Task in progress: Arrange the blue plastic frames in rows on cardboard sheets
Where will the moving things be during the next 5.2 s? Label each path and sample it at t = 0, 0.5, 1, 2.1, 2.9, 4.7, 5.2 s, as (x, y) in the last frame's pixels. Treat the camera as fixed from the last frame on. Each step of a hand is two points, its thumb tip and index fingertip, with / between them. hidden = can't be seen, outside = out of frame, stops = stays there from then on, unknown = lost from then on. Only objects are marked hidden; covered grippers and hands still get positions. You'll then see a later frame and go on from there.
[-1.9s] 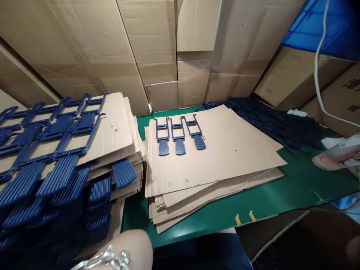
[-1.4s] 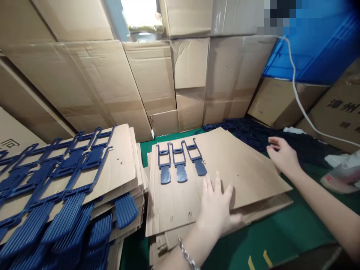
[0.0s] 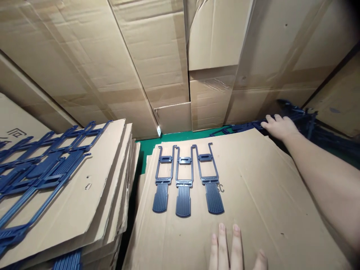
bunch of blue plastic frames: (286, 120) (347, 107) (290, 154) (226, 246) (202, 250) outside outside
right hand: (267, 127)/(264, 125) (327, 107)/(324, 107) (293, 165)/(291, 156) (241, 208)/(241, 223) (285, 203)/(267, 188) unknown

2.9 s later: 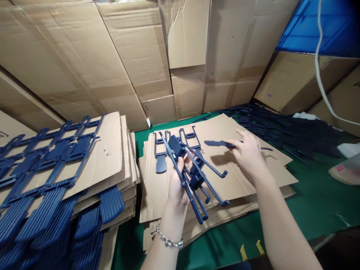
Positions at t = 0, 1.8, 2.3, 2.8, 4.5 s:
bunch of blue plastic frames: (190, 174) (219, 198) (220, 198) (204, 187) (217, 196)
blue plastic frame: (233, 146) (209, 140) stops
left hand: (182, 156)/(188, 150) (219, 180)/(234, 177) (224, 178)/(231, 172) (202, 162)/(216, 164) (219, 172)/(225, 170)

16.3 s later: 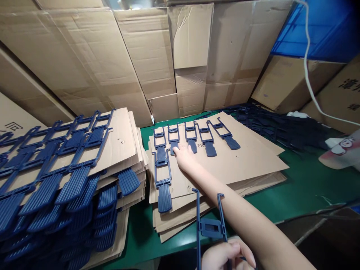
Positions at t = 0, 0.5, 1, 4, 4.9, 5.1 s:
blue plastic frame: (226, 134) (226, 134) (226, 134) (220, 131) (216, 133) (216, 133)
blue plastic frame: hidden hidden (211, 238) (205, 231) (182, 236) (196, 221)
right hand: (178, 152)/(174, 152) (185, 154)/(176, 151) (187, 149)/(188, 140) (218, 138)/(218, 130) (210, 152)/(204, 145) (213, 226)/(215, 188)

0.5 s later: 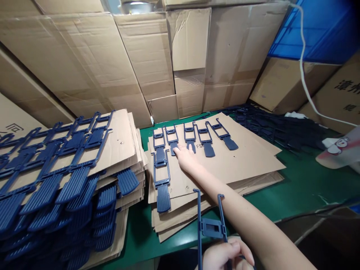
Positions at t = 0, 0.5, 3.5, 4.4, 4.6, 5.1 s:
blue plastic frame: (224, 135) (224, 135) (218, 132) (213, 133) stops
blue plastic frame: hidden (209, 236) (206, 230) (178, 228) (190, 215) (249, 176)
right hand: (184, 155)/(175, 152) (185, 150)/(187, 141) (216, 139)/(216, 131) (208, 152)/(203, 146) (210, 225)/(212, 188) (244, 190)/(245, 176)

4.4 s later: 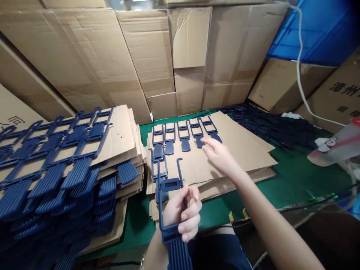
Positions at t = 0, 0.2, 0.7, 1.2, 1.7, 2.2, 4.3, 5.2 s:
blue plastic frame: (173, 219) (187, 208) (246, 174) (230, 177) (246, 170) (234, 133) (225, 128) (225, 128)
bunch of blue plastic frames: hidden hidden hidden hidden hidden hidden (248, 121) (263, 96)
left hand: (189, 187)/(195, 199) (193, 170)/(203, 174) (201, 152)/(188, 141) (194, 153)/(181, 143) (228, 206)/(231, 188) (222, 227)/(231, 211) unknown
right hand: (204, 148)/(199, 142) (203, 213)/(206, 180) (236, 183)/(239, 171) (225, 185)/(227, 176) (241, 179)/(239, 166) (236, 137)/(239, 133) (243, 115)/(249, 115) (275, 88)/(279, 91)

